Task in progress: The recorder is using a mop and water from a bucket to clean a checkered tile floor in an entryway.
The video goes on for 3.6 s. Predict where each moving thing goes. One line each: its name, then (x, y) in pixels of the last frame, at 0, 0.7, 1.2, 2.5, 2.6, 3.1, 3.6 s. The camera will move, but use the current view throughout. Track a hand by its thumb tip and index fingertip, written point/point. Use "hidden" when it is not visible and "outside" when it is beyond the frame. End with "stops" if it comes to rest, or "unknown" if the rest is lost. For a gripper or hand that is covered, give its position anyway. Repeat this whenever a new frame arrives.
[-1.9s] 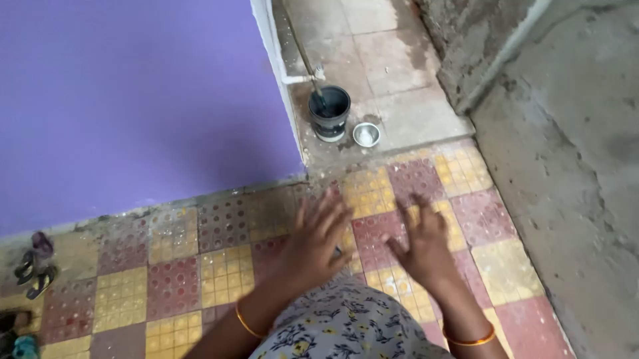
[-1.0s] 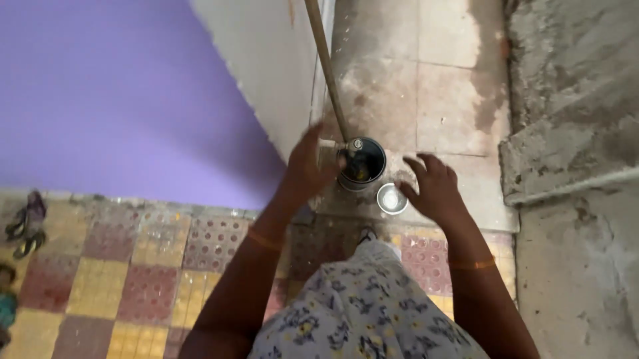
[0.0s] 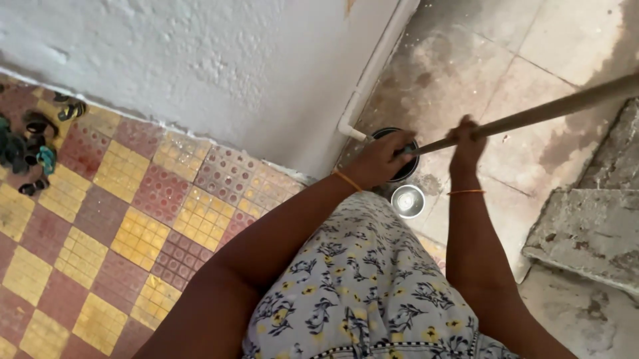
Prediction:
wooden mop handle with green end: (499, 126) (528, 149) (536, 152) (498, 147) (487, 146) (381, 117) (291, 237)
grey string mop head with yellow cap: (396, 164) (403, 159) (404, 163) (391, 174) (389, 178) (382, 170) (376, 164)
left hand: (412, 157)/(416, 131) (355, 182)/(356, 172) (359, 191)/(360, 179) (377, 216)/(373, 203) (377, 219)/(374, 206) (373, 229)/(378, 224) (344, 232)/(345, 219)
right hand: (461, 121)/(460, 125) outside/(636, 159) outside (535, 131)/(537, 148) (506, 137)/(513, 146) (360, 179)/(358, 173) (303, 240)/(298, 220)

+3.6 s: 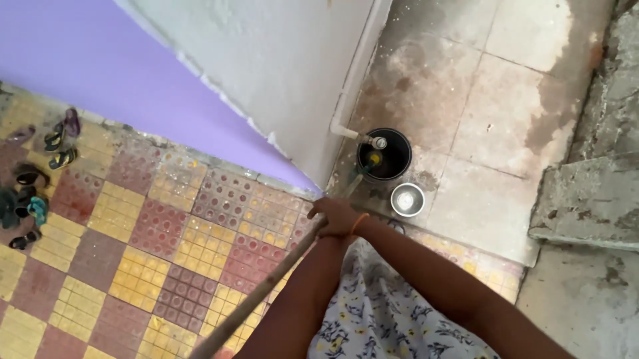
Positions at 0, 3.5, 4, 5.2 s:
wooden mop handle with green end: (300, 249) (425, 229) (436, 230) (556, 258)
grey string mop head with yellow cap: (375, 160) (522, 225) (547, 224) (622, 239)
left hand: (356, 224)/(355, 212) (376, 236)/(384, 226) (405, 235)/(407, 225) (584, 227)/(588, 239)
right hand: (317, 236)/(310, 217) (468, 244)/(457, 240) (482, 225)/(466, 225) (597, 262)/(580, 250)

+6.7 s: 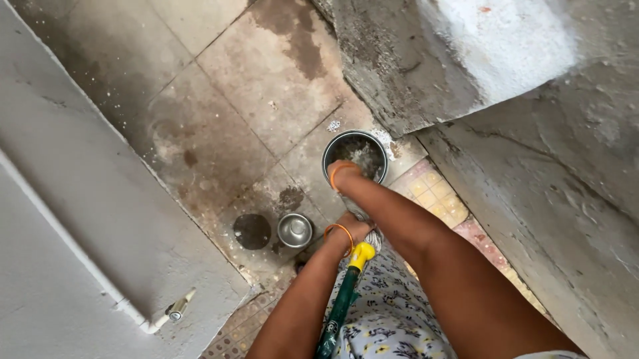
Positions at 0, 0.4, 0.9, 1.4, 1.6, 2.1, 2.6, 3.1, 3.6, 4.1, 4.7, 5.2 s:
wooden mop handle with green end: (340, 307) (342, 311) (326, 320) (321, 304) (328, 312) (343, 291) (241, 305) outside outside outside outside outside
grey string mop head with yellow cap: (365, 231) (367, 245) (360, 194) (360, 163) (369, 170) (409, 197) (449, 224) (459, 278) (477, 290) (449, 248) (447, 243) (442, 228)
left hand: (378, 224)/(355, 222) (382, 222)/(376, 211) (362, 209)/(355, 209) (346, 176)/(359, 182) (362, 177)/(372, 182) (373, 193)/(357, 181) outside outside outside outside outside outside
right hand: (340, 183)/(339, 176) (334, 187)/(336, 179) (351, 144)/(355, 133) (376, 252)/(373, 225) (360, 301)/(333, 279) (383, 251)/(377, 256) (409, 277)/(396, 275) (437, 303)/(428, 301) (455, 313)/(449, 310) outside/(418, 329) outside/(410, 352) (400, 329)/(399, 309)

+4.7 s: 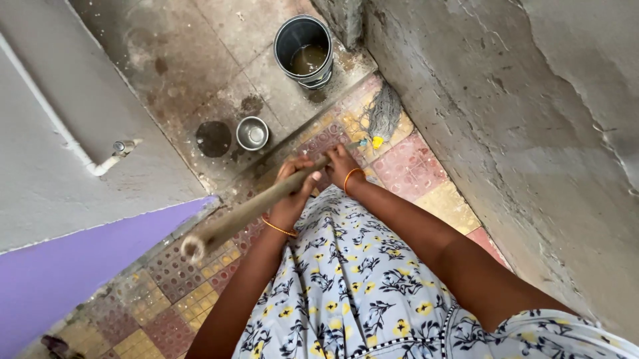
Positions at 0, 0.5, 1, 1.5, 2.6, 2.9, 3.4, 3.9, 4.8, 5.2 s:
wooden mop handle with green end: (280, 190) (266, 190) (285, 197) (299, 200) (316, 179) (314, 177) (295, 184) (255, 217) (243, 264) (238, 274)
grey string mop head with yellow cap: (382, 116) (383, 115) (382, 117) (382, 117) (391, 127) (384, 124) (376, 108) (409, 92) (390, 120) (389, 115)
left hand: (317, 176)/(311, 167) (315, 164)/(303, 150) (298, 175)/(301, 178) (257, 221)/(262, 219) (350, 154)/(350, 153) (350, 163)/(351, 160) (348, 162)/(348, 163) (349, 164)/(347, 163) (351, 167)/(341, 168) (356, 170)/(348, 166)
right hand: (326, 167)/(325, 153) (328, 164)/(328, 146) (337, 165)/(338, 162) (338, 166)/(335, 174) (386, 155)/(403, 155) (380, 142)/(390, 147) (393, 130)/(386, 131) (413, 129)/(403, 123) (386, 129)/(376, 127) (377, 129)/(373, 125)

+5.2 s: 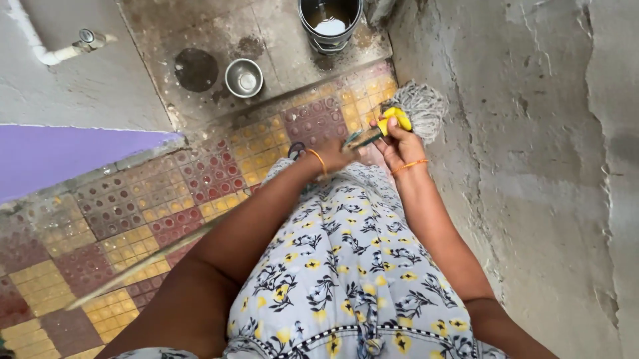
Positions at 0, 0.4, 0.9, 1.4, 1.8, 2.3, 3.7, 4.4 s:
wooden mop handle with green end: (210, 227) (312, 174) (315, 166) (357, 132) (355, 133) (352, 141) (317, 181) (356, 148)
grey string mop head with yellow cap: (413, 111) (410, 95) (413, 91) (414, 90) (420, 87) (427, 83) (425, 96) (423, 95)
left hand: (359, 155)/(350, 149) (351, 152)/(346, 148) (350, 147)/(354, 142) (355, 141)/(353, 133) (358, 147)/(347, 127) (358, 150)/(360, 137) (358, 144)/(362, 154) (368, 156)/(356, 145)
right hand: (392, 120)/(387, 115) (385, 110)/(386, 101) (387, 105)/(388, 96) (390, 100)/(395, 93) (396, 94)/(403, 88) (405, 96)/(407, 90) (413, 98)/(406, 97) (411, 96)/(399, 99)

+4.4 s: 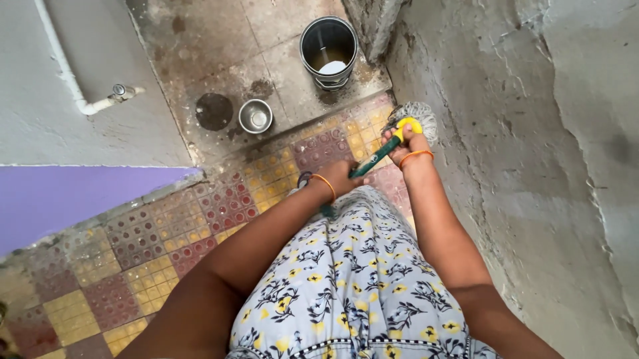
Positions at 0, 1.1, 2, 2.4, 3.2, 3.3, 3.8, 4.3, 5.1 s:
wooden mop handle with green end: (354, 175) (337, 183) (364, 154) (261, 197) (271, 130) (269, 134) (287, 169) (337, 205) (369, 160)
grey string mop head with yellow cap: (414, 123) (399, 140) (407, 121) (407, 118) (398, 112) (397, 115) (404, 116) (437, 173) (440, 227)
left hand: (366, 182)/(355, 172) (346, 186)/(337, 184) (362, 161)/(354, 162) (364, 147)/(360, 147) (371, 177)/(366, 167) (358, 174)/(347, 154) (344, 137)/(346, 144) (427, 208)/(418, 208) (422, 153)/(405, 156)
right hand: (407, 124)/(397, 127) (397, 142)/(386, 143) (378, 139)/(374, 130) (265, 186)/(245, 171) (344, 128)/(343, 117) (346, 130)/(347, 119) (353, 147)/(357, 142) (390, 202)/(396, 203) (385, 207)/(387, 211)

